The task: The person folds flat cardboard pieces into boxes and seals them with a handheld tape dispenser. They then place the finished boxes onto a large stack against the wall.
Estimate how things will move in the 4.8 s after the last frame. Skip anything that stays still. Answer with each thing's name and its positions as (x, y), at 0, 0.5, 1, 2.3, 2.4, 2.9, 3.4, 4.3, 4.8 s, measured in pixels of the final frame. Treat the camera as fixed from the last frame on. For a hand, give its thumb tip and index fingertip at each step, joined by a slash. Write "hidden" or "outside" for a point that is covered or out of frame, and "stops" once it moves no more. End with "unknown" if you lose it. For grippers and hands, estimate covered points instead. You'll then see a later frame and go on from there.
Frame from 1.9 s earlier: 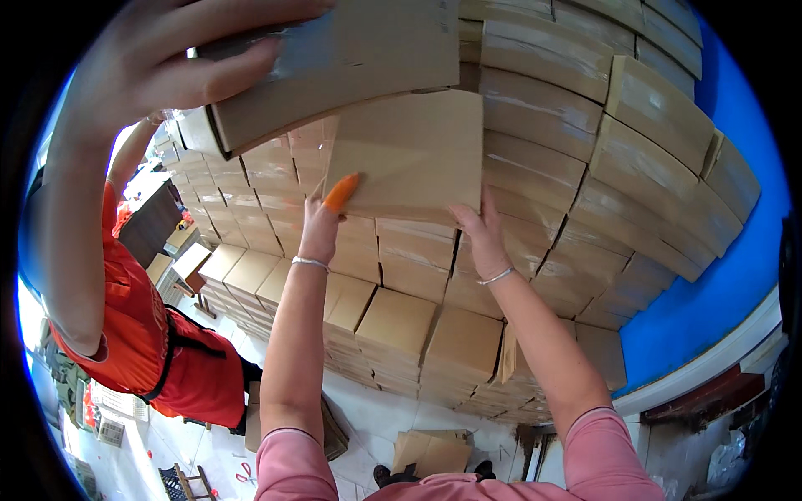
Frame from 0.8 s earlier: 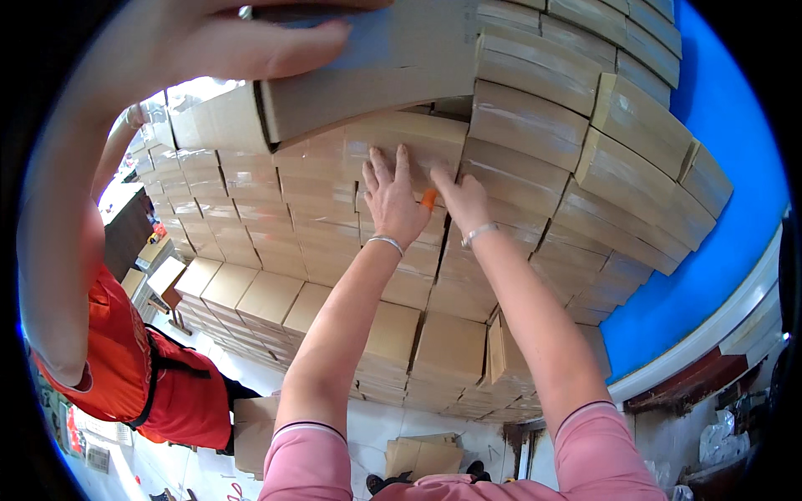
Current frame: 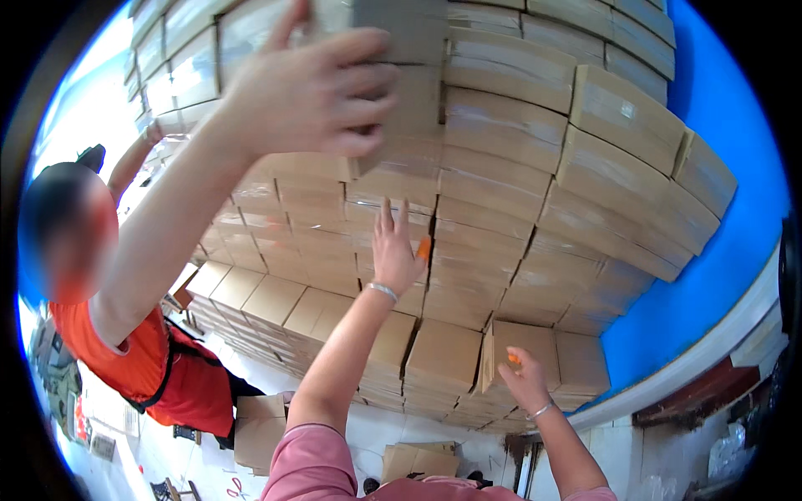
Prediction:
brown cardboard box: hidden hidden hidden (143, 16) (143, 16) (143, 16) (247, 59) (259, 54) (234, 77)
left hand: (422, 239)/(401, 200) (402, 314)/(378, 280) (380, 303)/(350, 267) (383, 329)/(345, 294) (346, 290)/(267, 264) (377, 84)/(268, 4) (337, 83)/(311, 35) (280, 120)/(279, 68) (278, 93)/(254, 53)
right hand: (499, 368)/(509, 352) (489, 392)/(498, 376) (501, 404)/(511, 387) (499, 422)/(509, 403) (519, 413)/(531, 394) (526, 384)/(541, 363) (535, 382)/(547, 363) (518, 389)/(529, 373) (512, 398)/(521, 381)

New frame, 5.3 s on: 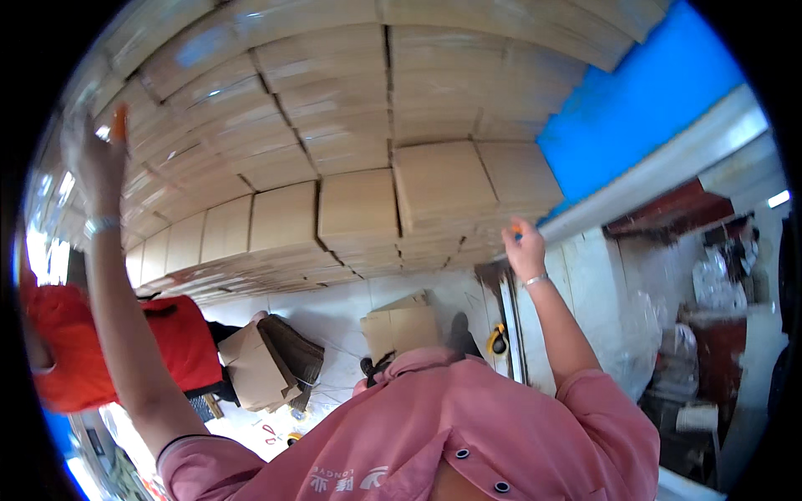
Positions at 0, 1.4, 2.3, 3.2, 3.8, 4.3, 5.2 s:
stack of two cardboard boxes: (442, 190) (442, 188) (433, 196) (439, 196) (439, 196) (433, 195) (427, 207)
stack of two cardboard boxes: (518, 179) (522, 181) (513, 189) (522, 186) (523, 185) (520, 189) (534, 198)
left hand: (154, 119)/(137, 107) (414, 235)/(411, 231) (417, 239)/(420, 235) (338, 250)/(317, 244) (422, 255)/(397, 238) (423, 250)/(408, 236) (411, 261)/(412, 252)
right hand: (508, 234)/(515, 225) (541, 218)/(538, 217) (525, 230)/(529, 224) (528, 229)/(528, 229) (525, 230)/(527, 228) (519, 239)/(521, 235) (530, 242)/(533, 236)

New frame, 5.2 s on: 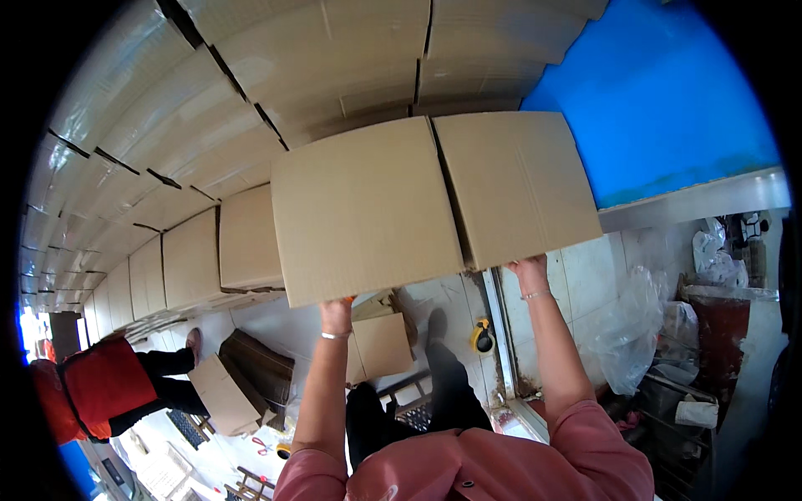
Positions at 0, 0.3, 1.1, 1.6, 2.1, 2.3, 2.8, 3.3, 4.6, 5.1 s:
stack of two cardboard boxes: (516, 188) (563, 206) hidden hidden hidden hidden hidden hidden hidden hidden
taped cardboard box: (190, 261) (190, 261) (190, 261) (190, 261) (190, 261) (190, 261) (190, 261) (190, 261) (214, 249) (219, 246)
left hand: (349, 289)/(349, 278) (343, 322)/(333, 307) unknown
right hand: (511, 247)/(516, 236) (543, 294)/(552, 273) unknown

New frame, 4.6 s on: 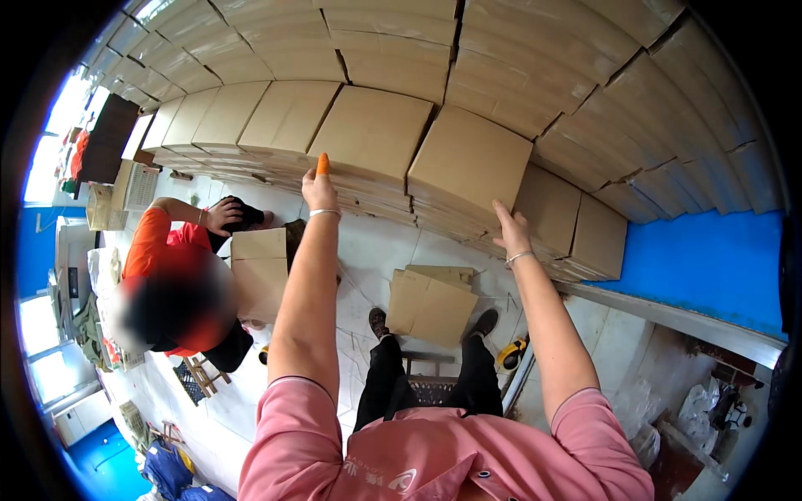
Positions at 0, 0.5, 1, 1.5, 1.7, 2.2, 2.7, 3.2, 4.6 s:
taped cardboard box: (370, 135) (376, 136) (385, 145) (421, 224) (393, 144) hidden hidden hidden hidden
taped cardboard box: (470, 163) (472, 164) (489, 178) (522, 241) (631, 193) hidden hidden hidden hidden
left hand: (326, 162)/(319, 166) (331, 146)/(332, 161) (331, 169)/(330, 171) (410, 262)/(393, 240) (398, 210)/(367, 173) unknown
right hand: (497, 200)/(502, 208) (504, 192)/(503, 202) (532, 222)/(524, 218) (577, 299)/(561, 285) (673, 317)/(650, 256) unknown

